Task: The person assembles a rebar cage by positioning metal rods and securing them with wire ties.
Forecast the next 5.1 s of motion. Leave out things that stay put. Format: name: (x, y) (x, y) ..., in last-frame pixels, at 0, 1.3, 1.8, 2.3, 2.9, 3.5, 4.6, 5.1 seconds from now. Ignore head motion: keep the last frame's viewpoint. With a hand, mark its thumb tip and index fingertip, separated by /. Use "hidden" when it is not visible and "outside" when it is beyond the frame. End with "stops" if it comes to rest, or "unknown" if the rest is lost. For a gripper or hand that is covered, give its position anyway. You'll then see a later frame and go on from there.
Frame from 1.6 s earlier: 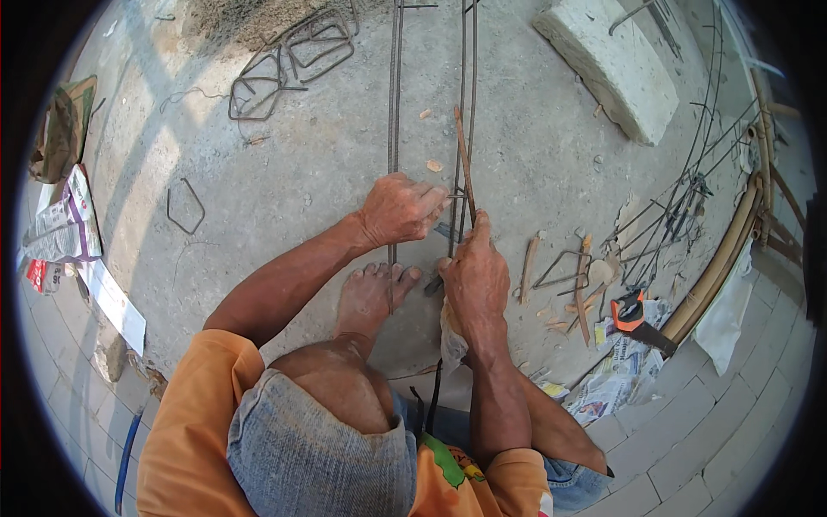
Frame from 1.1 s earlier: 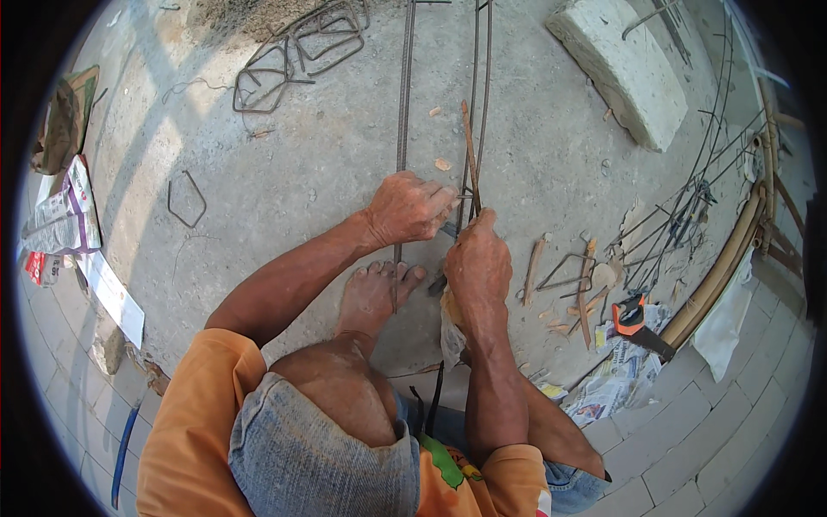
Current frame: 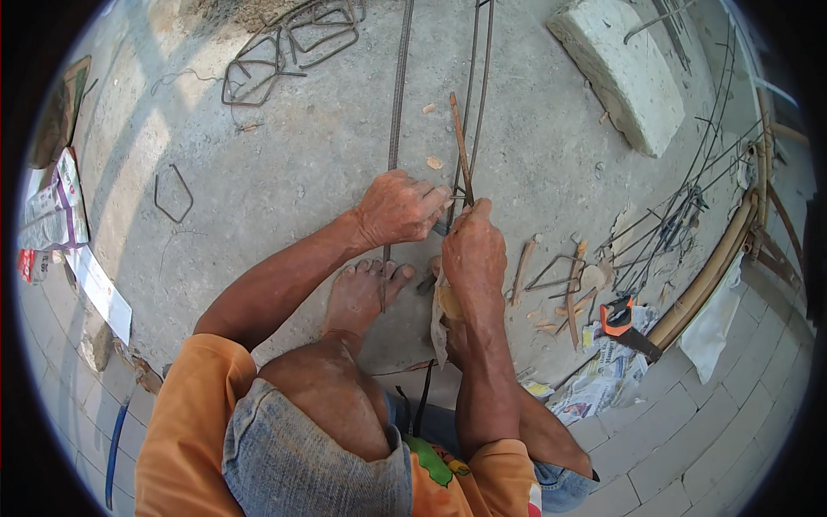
orange hacksaw blade with wrapped handle: (465, 174) (468, 195) (468, 191) (470, 217) (483, 210) (464, 178) (475, 185) (469, 181)
right hand: (462, 218)/(471, 221) (454, 240)/(464, 245) (452, 240)/(462, 243) (450, 256)/(465, 259) (457, 257)/(476, 260) (460, 222)/(469, 222) (467, 228)/(474, 237) (460, 227)/(467, 236)

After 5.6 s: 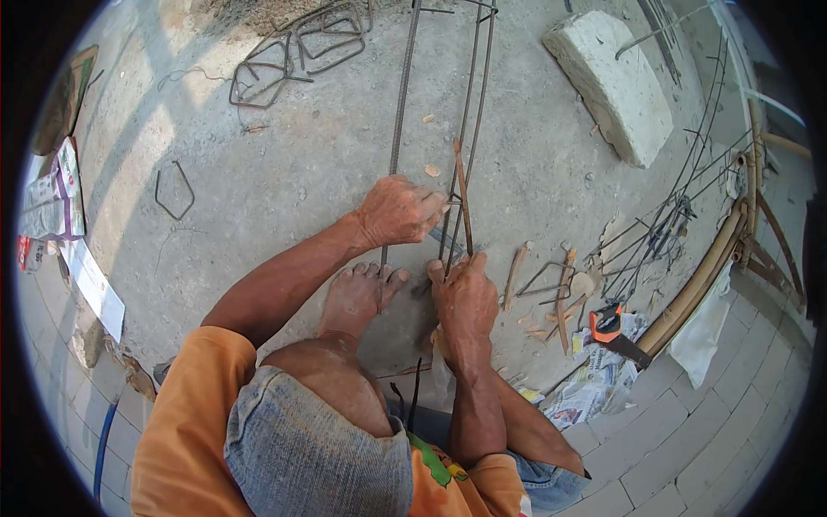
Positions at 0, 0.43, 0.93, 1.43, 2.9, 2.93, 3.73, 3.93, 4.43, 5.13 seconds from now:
orange hacksaw blade with wrapped handle: (467, 220) (472, 178) (542, 207) (565, 216) (565, 216) (565, 216) (565, 216) (554, 211) (574, 212) (595, 150)
long rebar cage: (438, 116) (435, 115) (443, 112) (438, 107) (447, 73) (450, 71) (449, 60) (467, 66) (490, 73) (488, 42)
left hand: (436, 205)/(436, 198) (433, 207)/(436, 195) (409, 222)/(375, 182) (382, 215)/(373, 181) (432, 196)/(420, 202) (438, 198)/(424, 202) (470, 199)/(449, 199) (471, 200)/(449, 201) (477, 200)/(465, 174) (523, 178)/(528, 170)
right hand: (451, 259)/(467, 267) (476, 222)/(482, 235) (515, 226)/(533, 220) (426, 238)/(454, 222) (410, 246)/(436, 237) (413, 246)/(440, 237) (504, 233)/(517, 221) (551, 237)/(562, 232) (543, 231)/(552, 227) (535, 215)/(528, 190)

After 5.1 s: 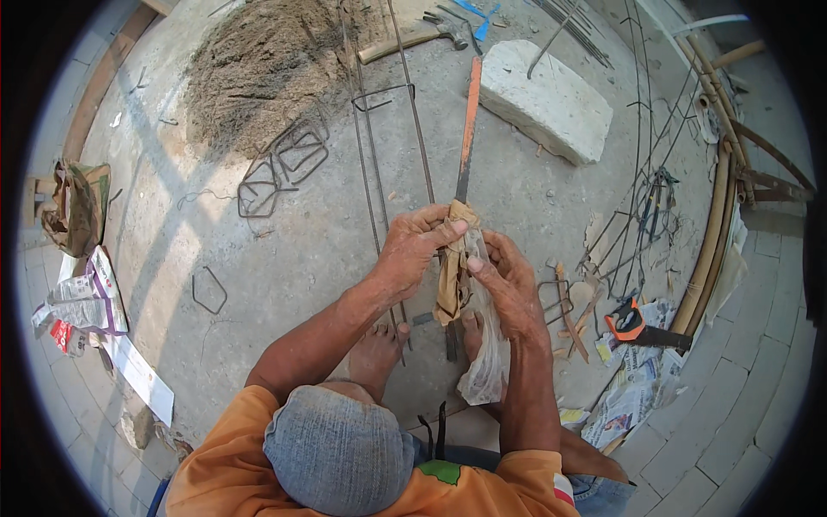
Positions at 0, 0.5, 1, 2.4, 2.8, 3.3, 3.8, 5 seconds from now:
orange hacksaw blade with wrapped handle: (463, 181) (444, 189) (455, 182) (326, 153) (315, 170) (370, 165) (485, 186) (493, 223)
long rebar cage: (392, 149) (392, 149) (392, 149) (392, 149) (392, 149) (392, 149) (392, 149) (386, 166)
left hand: (461, 221)/(468, 212) (448, 239)/(469, 221) (472, 244)/(478, 229) (374, 184)/(382, 171) (371, 185)/(370, 176) (406, 202)/(402, 197) (425, 223)/(430, 212) (414, 261)/(422, 260)
right hand: (478, 246)/(476, 229) (468, 247)/(459, 222) (467, 272)/(446, 269) (440, 252)/(430, 254) (412, 253)/(407, 250) (417, 263)/(422, 260) (463, 274)/(462, 257) (482, 290)/(489, 265)

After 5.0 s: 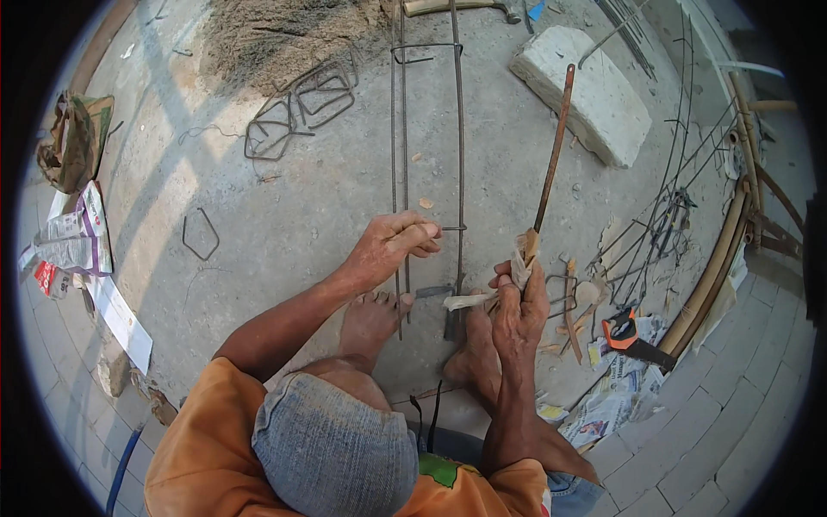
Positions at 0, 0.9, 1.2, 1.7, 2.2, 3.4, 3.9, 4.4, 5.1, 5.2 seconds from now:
orange hacksaw blade with wrapped handle: (541, 211) (469, 232) (473, 235) (478, 241) (482, 227) (478, 225) (470, 229) (471, 236) (473, 222) (479, 228)
long rebar cage: (429, 124) (430, 137) (435, 138) (439, 140) (439, 142) stops
left hand: (434, 232)/(440, 232) (459, 229)/(448, 232) stops
right hand: (500, 275)/(511, 251) (468, 288)/(482, 265) (469, 287)/(486, 266) (483, 290)/(494, 269) (475, 276)/(494, 250) (475, 277)/(493, 252) (470, 278)/(484, 256) (472, 285)/(488, 262) (472, 261)/(476, 258) (478, 266)/(480, 262)

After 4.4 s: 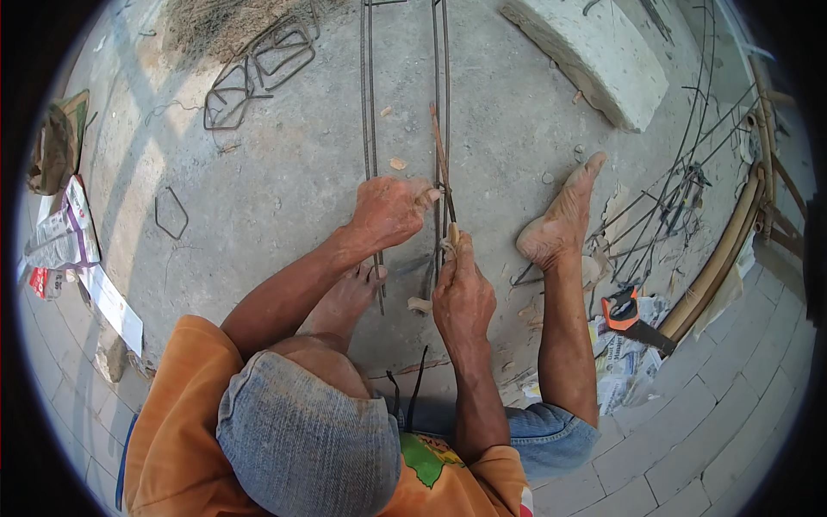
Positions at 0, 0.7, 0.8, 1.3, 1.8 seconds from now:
orange hacksaw blade with wrapped handle: (450, 200) (452, 184) (459, 192) (454, 204) (448, 199)
right hand: (450, 257)/(470, 230) (450, 230)/(455, 225) (457, 235)/(461, 230) (455, 237)/(461, 233) (445, 236)/(455, 232)

